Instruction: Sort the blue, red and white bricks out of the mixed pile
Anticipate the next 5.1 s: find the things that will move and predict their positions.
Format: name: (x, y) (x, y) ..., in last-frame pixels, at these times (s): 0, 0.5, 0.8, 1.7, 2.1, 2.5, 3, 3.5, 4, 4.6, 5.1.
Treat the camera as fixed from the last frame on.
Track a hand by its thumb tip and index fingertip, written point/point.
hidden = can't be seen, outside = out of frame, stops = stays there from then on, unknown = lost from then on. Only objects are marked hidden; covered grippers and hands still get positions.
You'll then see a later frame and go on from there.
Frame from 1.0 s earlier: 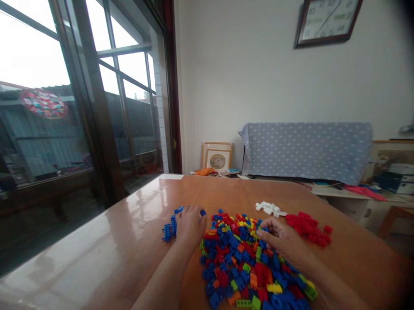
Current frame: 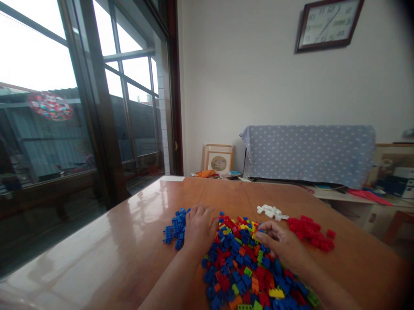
blue brick: hidden (246, 243) (233, 231) (185, 213) hidden hidden hidden hidden hidden hidden hidden
blue brick: hidden hidden hidden hidden hidden (238, 246) (239, 242) (240, 243) (238, 241) (215, 220) (187, 215)
left hand: (215, 220)/(216, 211) (250, 254)/(254, 240) (238, 237)/(238, 229) (184, 220)/(185, 215) (217, 228)/(222, 219) (234, 254)/(245, 243) (240, 251)/(246, 241) (233, 244)/(243, 243) (238, 249)/(245, 240) (216, 224)/(217, 219) (187, 218)/(187, 214)
right hand: (258, 233)/(260, 235) (249, 240)/(247, 244) (256, 234)/(252, 233) (277, 220)/(275, 226) (267, 226)/(266, 232) (259, 232)/(258, 240) (250, 250)/(248, 246) (246, 254)/(245, 244) (248, 249)/(244, 245) (255, 238)/(253, 231) (257, 237)/(254, 231)

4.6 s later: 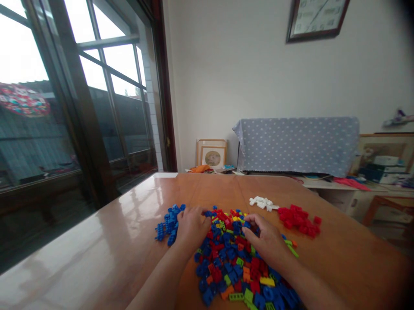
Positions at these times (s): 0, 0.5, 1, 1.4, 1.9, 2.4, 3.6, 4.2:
blue brick: (207, 214) (179, 211) hidden hidden hidden hidden hidden hidden
blue brick: (247, 226) (248, 225) (237, 227) (210, 213) (175, 209) hidden hidden hidden
blue brick: hidden hidden hidden hidden hidden (223, 234) (181, 211) hidden
left hand: (207, 219)/(209, 214) (178, 215)/(178, 210) (231, 238)/(237, 222) (212, 219)/(212, 213) (177, 211)/(174, 206) (227, 238)/(229, 230) (180, 209)/(181, 207) (210, 216)/(213, 215)
right hand: (246, 229)/(244, 223) (248, 228)/(245, 223) (240, 233)/(241, 231) (242, 229)/(241, 228) (246, 224)/(246, 229) (247, 224)/(247, 229) (249, 222)/(250, 230) (241, 234)/(238, 223)

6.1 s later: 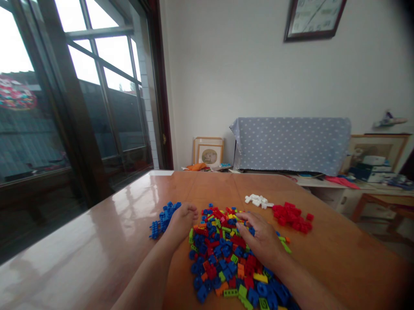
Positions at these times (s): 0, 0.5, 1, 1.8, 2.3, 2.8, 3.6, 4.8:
left hand: (194, 212)/(196, 212) (191, 214)/(192, 214) (196, 204)/(203, 211) (199, 202)/(206, 205) (206, 207)/(207, 211) (202, 229)/(210, 228) (235, 242)/(237, 234) (191, 219)/(195, 220)
right hand: (241, 225)/(237, 217) (241, 225)/(237, 219) (242, 224)/(237, 221) (248, 219)/(243, 216) (264, 217)/(262, 218) (251, 227)/(246, 230) (237, 228)/(234, 227) (248, 215)/(246, 220)

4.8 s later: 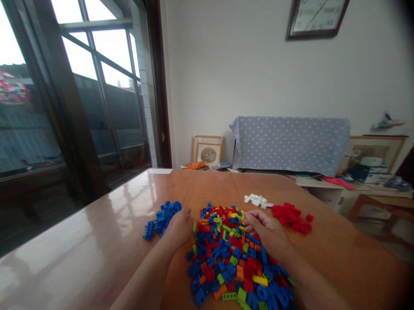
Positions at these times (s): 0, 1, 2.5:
left hand: (189, 219)/(193, 220) (192, 223)/(198, 224) (230, 234)/(232, 223)
right hand: (248, 216)/(245, 220) (256, 212)/(253, 216) (250, 226)/(244, 221)

